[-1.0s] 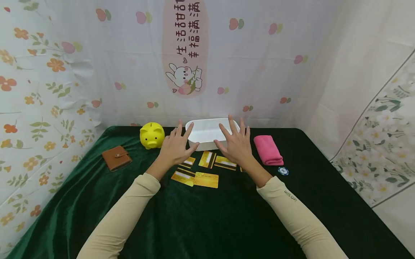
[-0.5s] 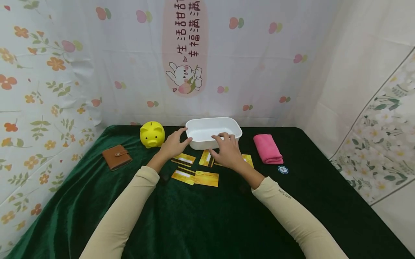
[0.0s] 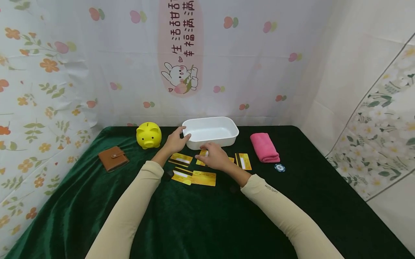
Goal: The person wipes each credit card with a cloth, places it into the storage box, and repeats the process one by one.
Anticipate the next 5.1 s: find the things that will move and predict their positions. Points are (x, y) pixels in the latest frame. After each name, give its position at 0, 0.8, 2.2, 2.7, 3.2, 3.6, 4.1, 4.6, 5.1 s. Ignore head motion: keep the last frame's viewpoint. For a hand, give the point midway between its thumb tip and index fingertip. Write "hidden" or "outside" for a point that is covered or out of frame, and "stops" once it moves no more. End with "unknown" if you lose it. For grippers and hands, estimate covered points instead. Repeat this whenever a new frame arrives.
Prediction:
left hand: (190, 131) (189, 133) (180, 139) (177, 156) (176, 158) (176, 158) (175, 156) (177, 153) (176, 152)
right hand: (200, 153) (188, 159) (206, 152) (246, 141) (266, 141) (268, 143) (265, 144) (263, 142) (264, 140)

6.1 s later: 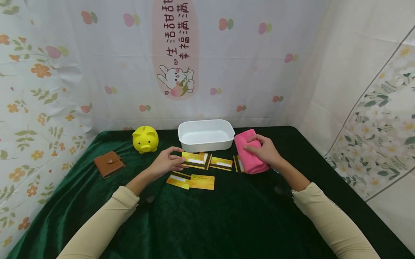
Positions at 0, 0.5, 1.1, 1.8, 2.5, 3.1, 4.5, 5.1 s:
pink cloth: (251, 152) (238, 156) (226, 162) (217, 165) (216, 166) (221, 164) (233, 162) (233, 164)
gold credit card: (193, 160) (199, 159) (200, 158) (196, 156) (196, 154) (199, 155) (204, 154) (206, 155)
left hand: (185, 155) (190, 155) (194, 155) stops
right hand: (249, 145) (235, 146) (222, 152) (213, 156) (212, 157) (217, 155) (231, 152) (230, 153)

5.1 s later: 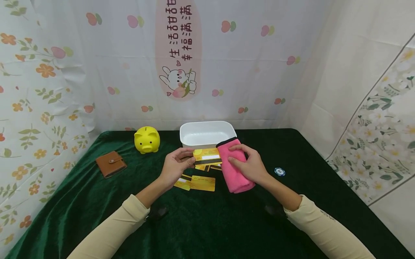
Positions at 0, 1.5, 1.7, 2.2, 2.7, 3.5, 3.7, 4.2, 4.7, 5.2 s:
pink cloth: (235, 165) (235, 166) (235, 166) (238, 162) (227, 161) (216, 162) (215, 162) (215, 163) (217, 162) (224, 160)
gold credit card: (207, 156) (202, 147) (202, 148) (204, 150) (203, 153) (197, 150) (196, 150) (196, 152) (197, 154) (201, 154)
right hand: (232, 155) (231, 154) (231, 154) (235, 150) (225, 151) (214, 152) (213, 152) (213, 154) (215, 152) (222, 150)

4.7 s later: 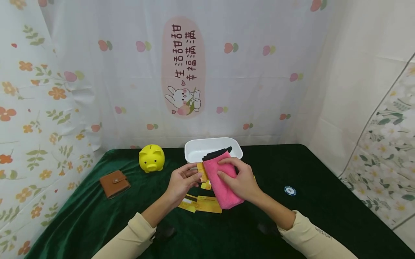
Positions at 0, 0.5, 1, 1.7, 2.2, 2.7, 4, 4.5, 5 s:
pink cloth: (223, 179) (230, 177) (237, 177) (244, 181) (246, 185) stops
gold credit card: (202, 171) (206, 171) (209, 169) (205, 162) (201, 157) (204, 152) (195, 158) (199, 158) (199, 158)
left hand: (202, 169) (202, 170) (202, 170) (195, 164) (192, 160) (196, 155) (189, 154) (192, 159) (205, 172)
right hand: (220, 169) (228, 167) (234, 167) (241, 168) (243, 172) stops

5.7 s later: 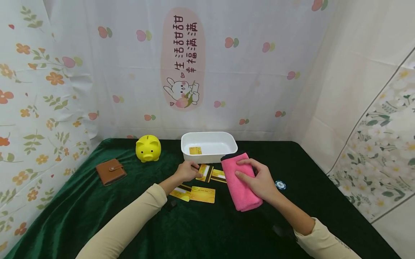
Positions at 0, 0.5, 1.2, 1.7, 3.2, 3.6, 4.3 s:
pink cloth: (241, 181) (241, 182) (242, 181) (241, 182) (228, 180) (225, 180) (220, 179)
right hand: (239, 169) (239, 169) (240, 168) (239, 169) (225, 169) (222, 169) (216, 168)

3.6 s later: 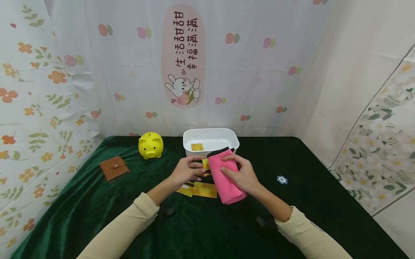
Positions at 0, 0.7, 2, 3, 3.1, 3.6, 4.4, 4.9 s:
pink cloth: (227, 176) (222, 175) (230, 174) (238, 171) stops
right hand: (224, 165) (218, 164) (228, 163) (235, 161) stops

